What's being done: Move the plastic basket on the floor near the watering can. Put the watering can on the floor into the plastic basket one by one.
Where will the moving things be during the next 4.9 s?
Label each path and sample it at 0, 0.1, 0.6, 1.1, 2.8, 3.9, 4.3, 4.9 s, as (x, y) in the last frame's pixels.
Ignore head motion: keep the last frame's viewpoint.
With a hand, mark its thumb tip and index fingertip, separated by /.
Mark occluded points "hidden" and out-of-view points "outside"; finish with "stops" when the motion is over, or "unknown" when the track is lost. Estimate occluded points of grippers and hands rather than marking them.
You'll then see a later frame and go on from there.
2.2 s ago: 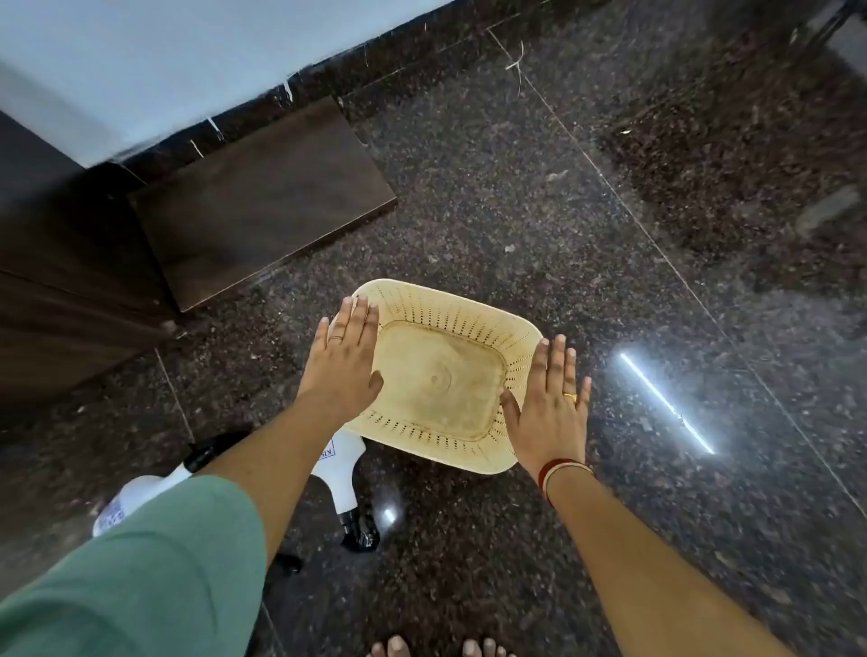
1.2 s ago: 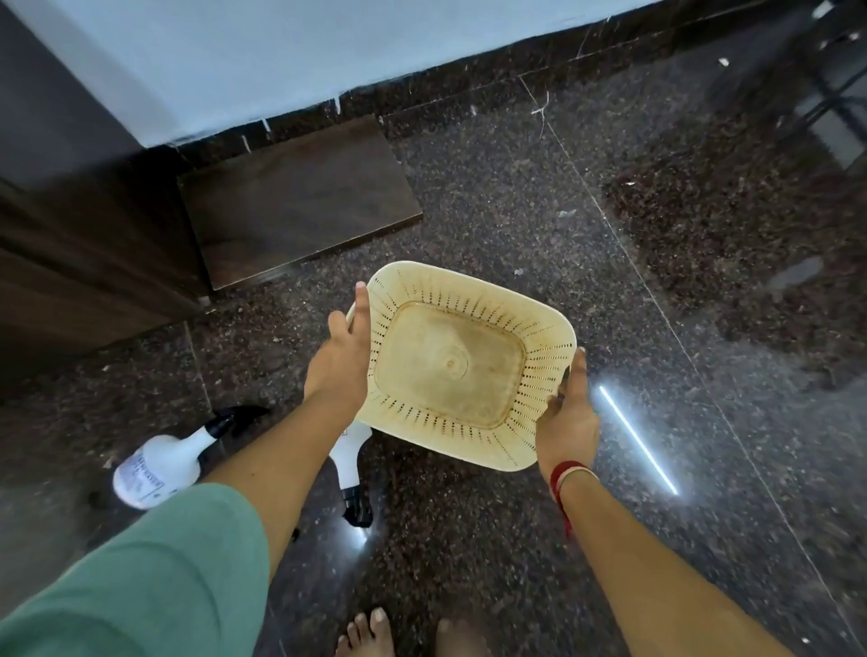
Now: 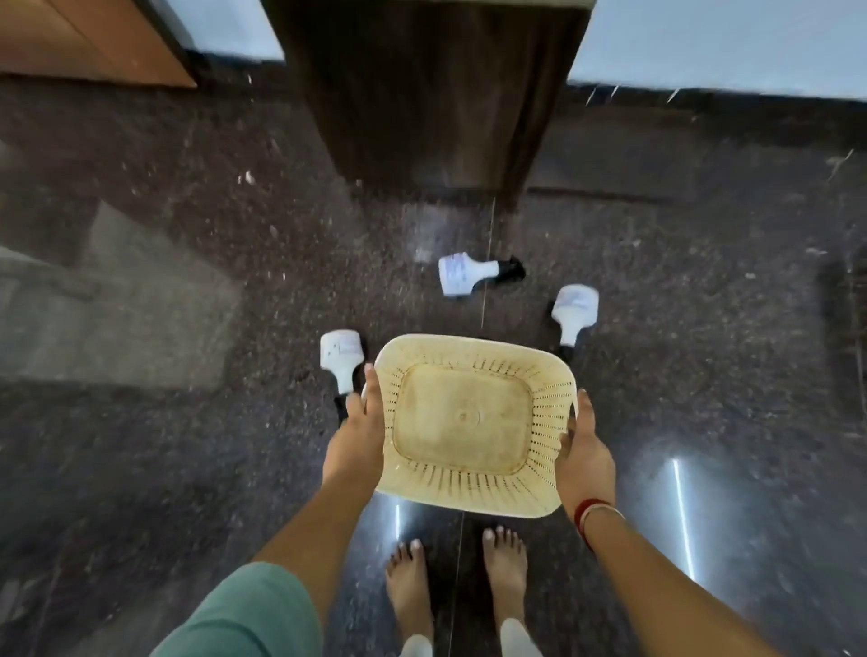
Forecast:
cream plastic basket: (470, 424) (449, 445) (444, 478) (440, 451) stops
white spray bottle with black trigger: (343, 360) (343, 360) (343, 360) (343, 360) (342, 356) hidden hidden (396, 462)
left hand: (357, 438)/(355, 369) (344, 462)/(341, 399) (362, 493)/(357, 444) (361, 465)/(357, 417) (357, 393)/(338, 397) unknown
right hand: (565, 434)/(584, 386) (538, 455)/(555, 409) (511, 482)/(526, 443) (507, 456)/(519, 420) (427, 354)/(432, 338) unknown

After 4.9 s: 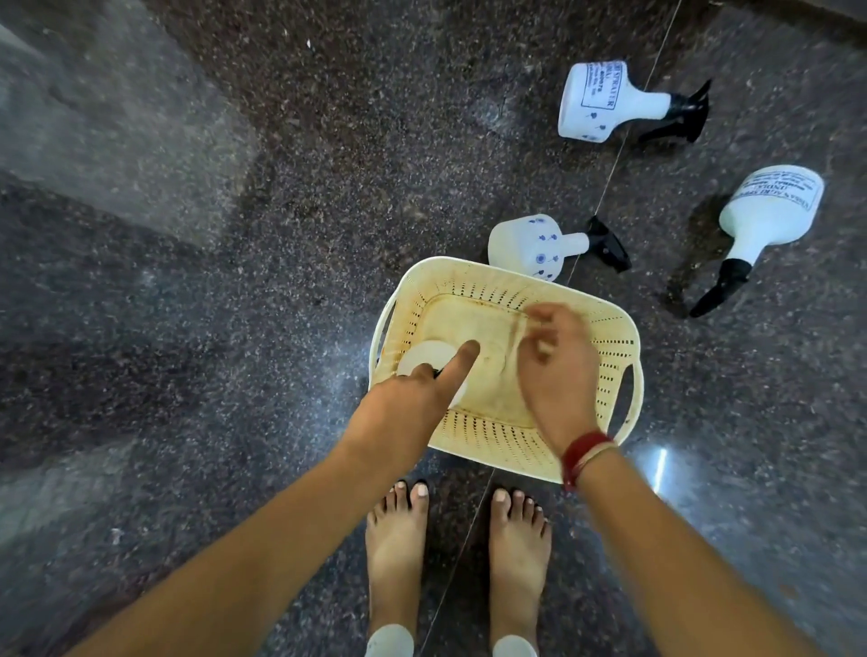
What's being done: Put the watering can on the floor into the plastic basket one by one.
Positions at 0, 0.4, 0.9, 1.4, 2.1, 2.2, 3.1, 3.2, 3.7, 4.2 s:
white spray bottle with black trigger: (433, 371) (438, 366) (429, 354) (423, 340) (446, 342) (447, 346) (453, 360) (450, 362) (430, 375) (428, 377)
white spray bottle with black trigger: (538, 247) (536, 248) (507, 186) (507, 179) (572, 266) (562, 307) (482, 318) stops
left hand: (406, 408)/(472, 336) (443, 391)/(439, 317) (455, 376)/(431, 367) (459, 365)/(436, 359) (458, 357)/(455, 343) (459, 358)/(452, 343) (463, 354)/(462, 343) (456, 358)/(460, 343) (430, 404)/(425, 377) (433, 384)/(432, 368)
right hand: (524, 338)/(521, 307) (563, 229)/(582, 244) (543, 213)/(540, 228) (529, 216)/(549, 187) (712, 212)/(586, 259) (773, 245)/(580, 303) (534, 279)/(519, 297) (542, 284)/(525, 297) (509, 290)/(505, 300) (466, 311)/(493, 289)

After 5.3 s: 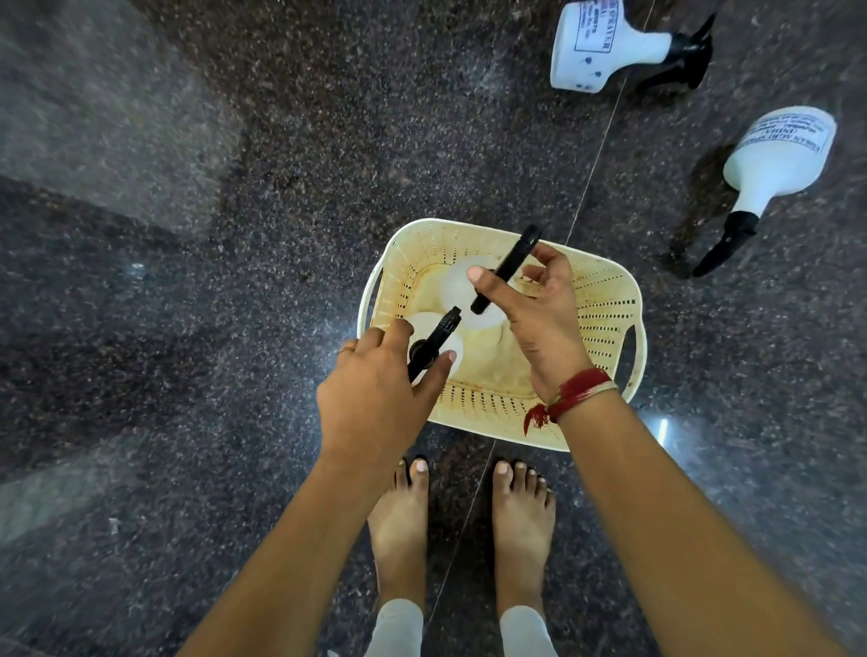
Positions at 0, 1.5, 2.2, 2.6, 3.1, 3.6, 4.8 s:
white spray bottle with black trigger: (776, 161) (746, 214) (566, 389) (519, 368) (504, 366) (504, 365) hidden
left hand: (448, 351)/(408, 333) (575, 279)/(562, 249) (475, 267)/(480, 216) (504, 363)/(512, 341) (502, 317)/(484, 276) (486, 292)/(492, 278) (617, 256)/(627, 225)
right hand: (472, 264)/(522, 240) (771, 247)/(802, 226) (612, 439)/(584, 449) (545, 401)/(510, 406) (518, 394)/(486, 390) (518, 393)/(483, 386) (649, 102)/(673, 0)

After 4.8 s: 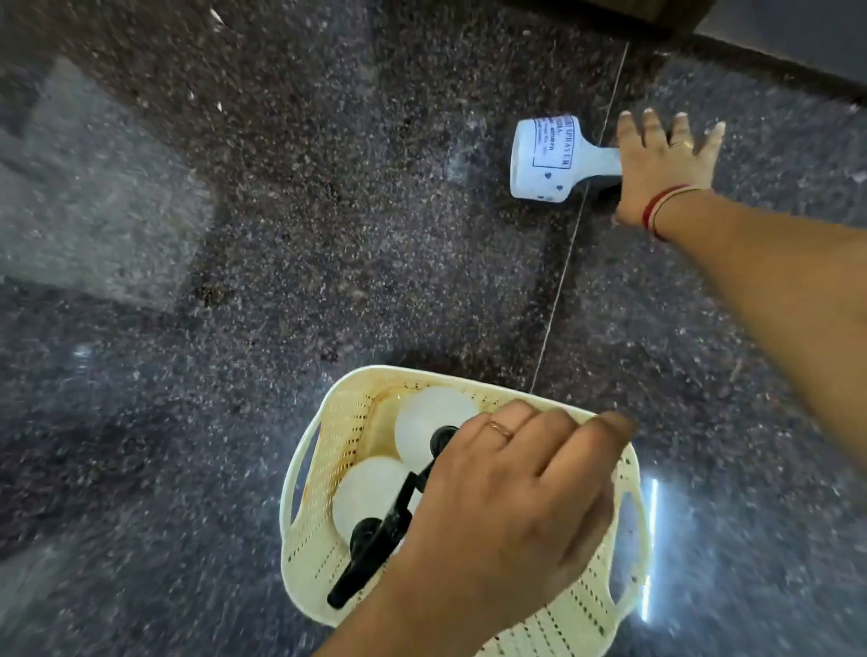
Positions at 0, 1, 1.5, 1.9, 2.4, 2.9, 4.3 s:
white spray bottle with black trigger: hidden (505, 584) (484, 572) (483, 566) (481, 567) (479, 570) (488, 576)
white spray bottle with black trigger: (559, 160) (713, 350) (645, 597) (573, 504) (543, 486) (543, 494) (546, 500)
left hand: (608, 459)/(617, 419) (492, 534)/(496, 491) (535, 630)/(515, 589) (524, 603)/(487, 556) (511, 592)/(486, 565) (501, 594)/(482, 574) (504, 586)/(483, 560)
right hand: (616, 212)/(630, 118) (832, 309)/(832, 317) (712, 577)/(721, 580) (602, 493)/(616, 483) (543, 474)/(576, 450) (557, 466)/(580, 457) (579, 495)/(532, 478)

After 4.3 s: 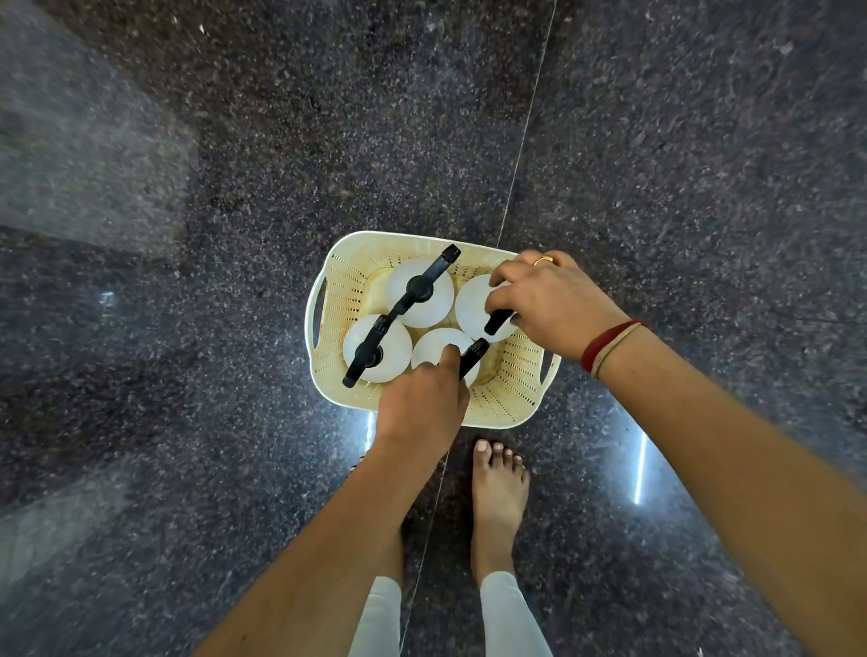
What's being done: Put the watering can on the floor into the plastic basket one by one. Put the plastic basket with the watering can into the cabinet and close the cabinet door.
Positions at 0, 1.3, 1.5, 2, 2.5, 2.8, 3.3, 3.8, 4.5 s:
white spray bottle with black trigger: (375, 348) (398, 351) (396, 350) (381, 348) stops
white spray bottle with black trigger: (446, 354) (433, 367) (433, 367) (433, 367) (433, 367) (433, 367) (433, 367) (448, 362) (453, 365)
left hand: (461, 369)/(447, 357) (397, 316)/(389, 317) (389, 314)/(386, 313) (368, 355)/(363, 346) (363, 363)/(354, 349) (378, 364)/(336, 344) (343, 281)/(306, 263) (330, 331)/(323, 325) (320, 334)/(323, 332)
right hand: (511, 309)/(479, 302) (400, 269)/(440, 272) (400, 271)/(419, 276) (397, 308)/(413, 275) (387, 303)/(411, 273) (396, 294)/(449, 258) (554, 324)/(642, 314) (530, 343)/(530, 328) (543, 368)/(542, 353)

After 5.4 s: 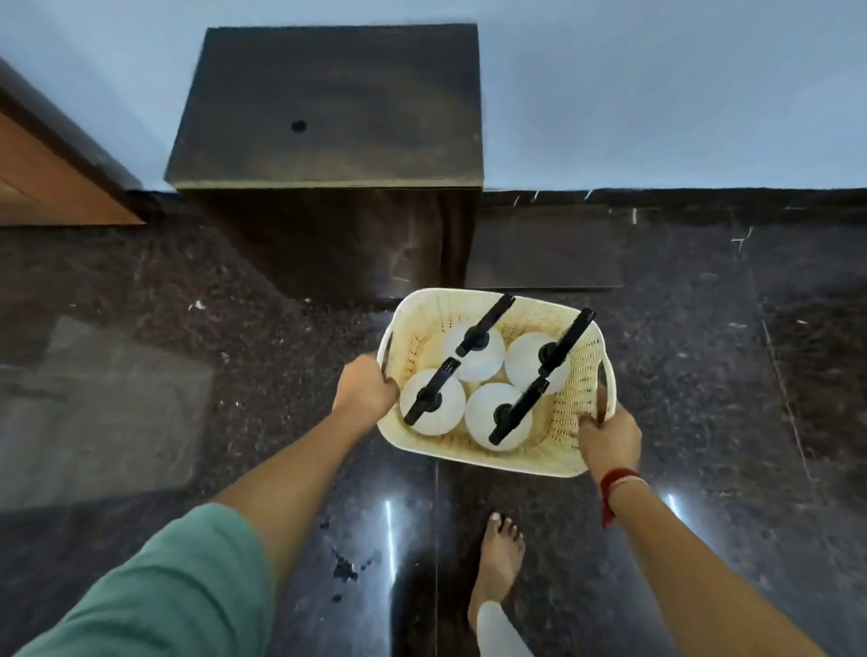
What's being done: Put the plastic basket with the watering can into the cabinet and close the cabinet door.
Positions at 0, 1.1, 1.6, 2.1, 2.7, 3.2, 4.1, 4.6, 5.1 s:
cream plastic basket: (496, 382) (589, 342) (598, 366) (579, 381) (458, 362) (414, 337) (362, 294) (362, 263) (363, 232)
white spray bottle with black trigger: (432, 401) (522, 335) (529, 357) (508, 384) (397, 383) (358, 363) (323, 317) (329, 279) (330, 239)
white spray bottle with black trigger: (474, 350) (568, 311) (576, 336) (550, 352) (432, 344) (391, 325) (349, 284) (351, 250) (352, 214)
white spray bottle with black trigger: (499, 415) (573, 358) (578, 383) (562, 402) (439, 388) (392, 365) (347, 312) (356, 281) (357, 246)
white spray bottle with black trigger: (538, 362) (615, 337) (621, 367) (601, 373) (479, 351) (433, 327) (381, 284) (384, 254) (384, 223)
dark wooden cabinet door: (345, 244) (345, 244) (340, 253) (287, 300) (251, 329) (177, 353) (170, 344) stops
left hand: (385, 381)/(388, 381) (514, 269)/(509, 223) (458, 464)/(454, 447) (445, 380)/(444, 391) (420, 484)/(413, 467) (390, 485)/(385, 472) (291, 323)/(292, 314) (301, 281)/(298, 274) (304, 243)/(303, 237)
right hand: (586, 417)/(585, 405) (642, 392)/(650, 383) (648, 420)/(658, 409) (637, 423)/(643, 414) (518, 389)/(521, 374) (472, 357)/(472, 345) (429, 308)/(429, 306) (419, 264)/(417, 260) (413, 230)/(412, 228)

